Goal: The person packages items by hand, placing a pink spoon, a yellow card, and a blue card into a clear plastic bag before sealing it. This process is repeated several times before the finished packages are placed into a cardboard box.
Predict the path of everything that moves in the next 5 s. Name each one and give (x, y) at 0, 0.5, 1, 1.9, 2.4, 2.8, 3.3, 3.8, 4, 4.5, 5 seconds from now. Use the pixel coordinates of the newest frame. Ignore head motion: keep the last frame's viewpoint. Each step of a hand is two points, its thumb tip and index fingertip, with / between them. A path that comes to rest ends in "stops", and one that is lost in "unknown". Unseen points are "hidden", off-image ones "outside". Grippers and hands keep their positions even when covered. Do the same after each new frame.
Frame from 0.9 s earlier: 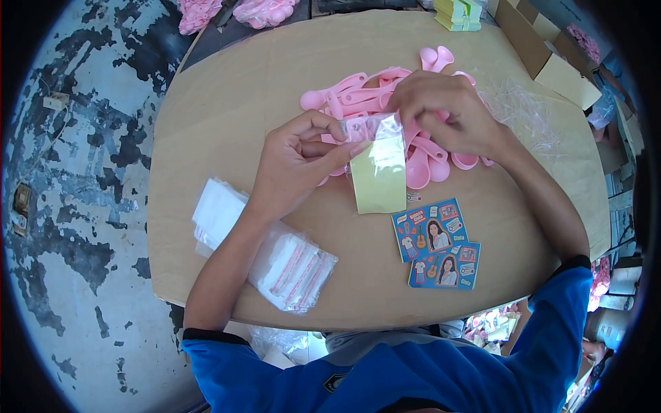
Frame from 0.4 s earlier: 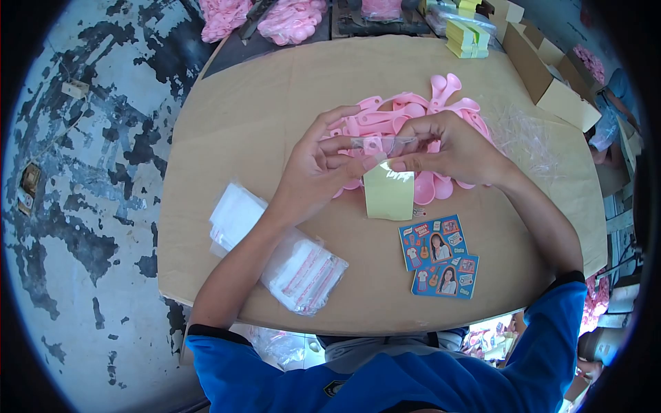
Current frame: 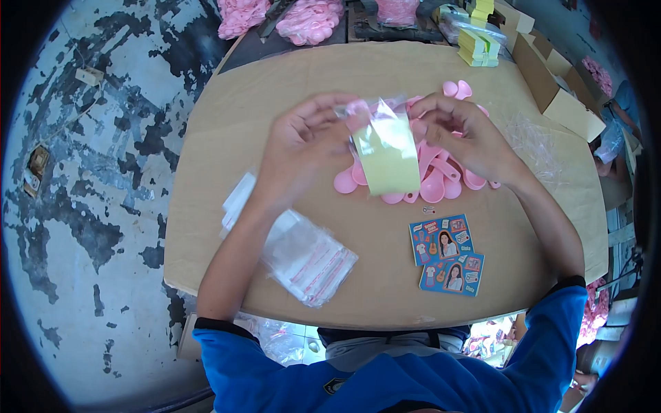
clear bag packed with yellow card and pink spoon: (385, 150) (320, 122) (288, 124) (277, 139) stops
clear plastic bag: hidden (277, 236) (305, 211) (330, 120) (310, 111) (272, 100) (292, 97) (312, 114) (299, 115) (329, 124) (304, 112)
blue picture card with yellow back: (441, 240) (441, 240) (441, 240) (441, 223) (432, 148) (367, 95) (345, 109) (315, 121) (289, 119) (310, 125) (293, 114)
left hand: (357, 121)/(356, 101) (285, 78)/(288, 65) (253, 81)/(249, 76) (353, 120)/(360, 110) (329, 103)/(346, 103) (293, 86)/(308, 84) (314, 92)/(325, 84) (332, 111)/(329, 73) (324, 116)/(311, 77) (354, 132)/(338, 87) (315, 101)/(303, 80)
right hand: (420, 127)/(413, 121) (301, 219)/(315, 185) (352, 210)/(351, 205) (444, 239)/(436, 220) (419, 151)/(415, 142) (359, 103)/(347, 95) (357, 116)/(349, 117) (345, 114)/(352, 129) (366, 95)/(365, 125) (383, 125)/(370, 114) (426, 84)/(426, 82)

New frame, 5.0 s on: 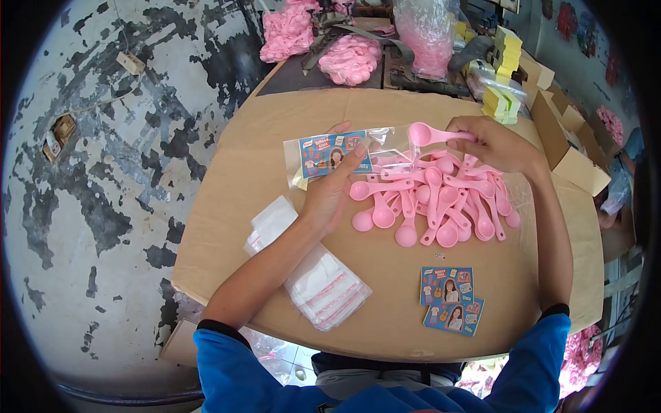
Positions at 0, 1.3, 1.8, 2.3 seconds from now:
clear plastic bag: (349, 155) (446, 121) (421, 205) (405, 216)
blue picture card with yellow back: (335, 154) (421, 127) (432, 209) (411, 229)
pink plastic spoon: (438, 135) (479, 123) (423, 194) (410, 195)
left hand: (359, 147)/(348, 124) (346, 144)/(357, 136) (422, 230)/(422, 183) (392, 173)/(408, 172)
right hand: (454, 144)/(453, 141) (500, 119)/(497, 105) (428, 171)/(434, 167) (430, 151)/(428, 141)

